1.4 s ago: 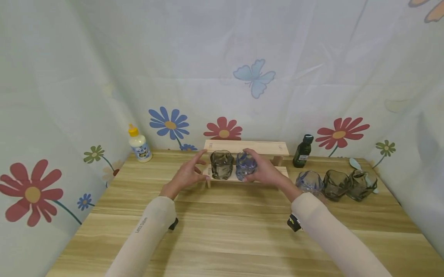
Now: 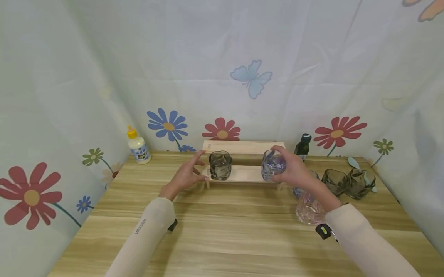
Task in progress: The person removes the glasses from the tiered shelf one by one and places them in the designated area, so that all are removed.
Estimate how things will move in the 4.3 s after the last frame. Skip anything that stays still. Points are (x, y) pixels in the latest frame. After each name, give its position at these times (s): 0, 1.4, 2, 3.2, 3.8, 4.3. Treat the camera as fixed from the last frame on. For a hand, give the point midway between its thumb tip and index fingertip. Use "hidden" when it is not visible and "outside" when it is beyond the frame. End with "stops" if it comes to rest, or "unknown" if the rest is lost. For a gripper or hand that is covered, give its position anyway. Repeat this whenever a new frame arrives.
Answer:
blue faceted glass: (273, 165) (345, 196) (339, 204) stops
right hand: (266, 163) (337, 193) (330, 201) (331, 189) (281, 166) (244, 159)

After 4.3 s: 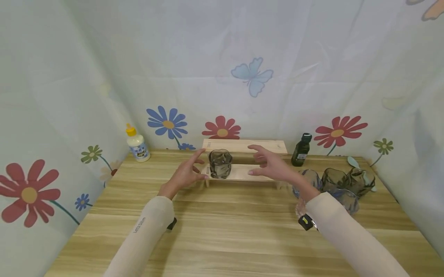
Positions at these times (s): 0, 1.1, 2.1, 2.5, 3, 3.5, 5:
smoky gray faceted glass: (221, 164) (219, 163) (220, 164) (220, 165) (220, 166) (228, 166) (339, 175)
right hand: (244, 158) (212, 160) (213, 163) (213, 163) (214, 163) (220, 163) (328, 169)

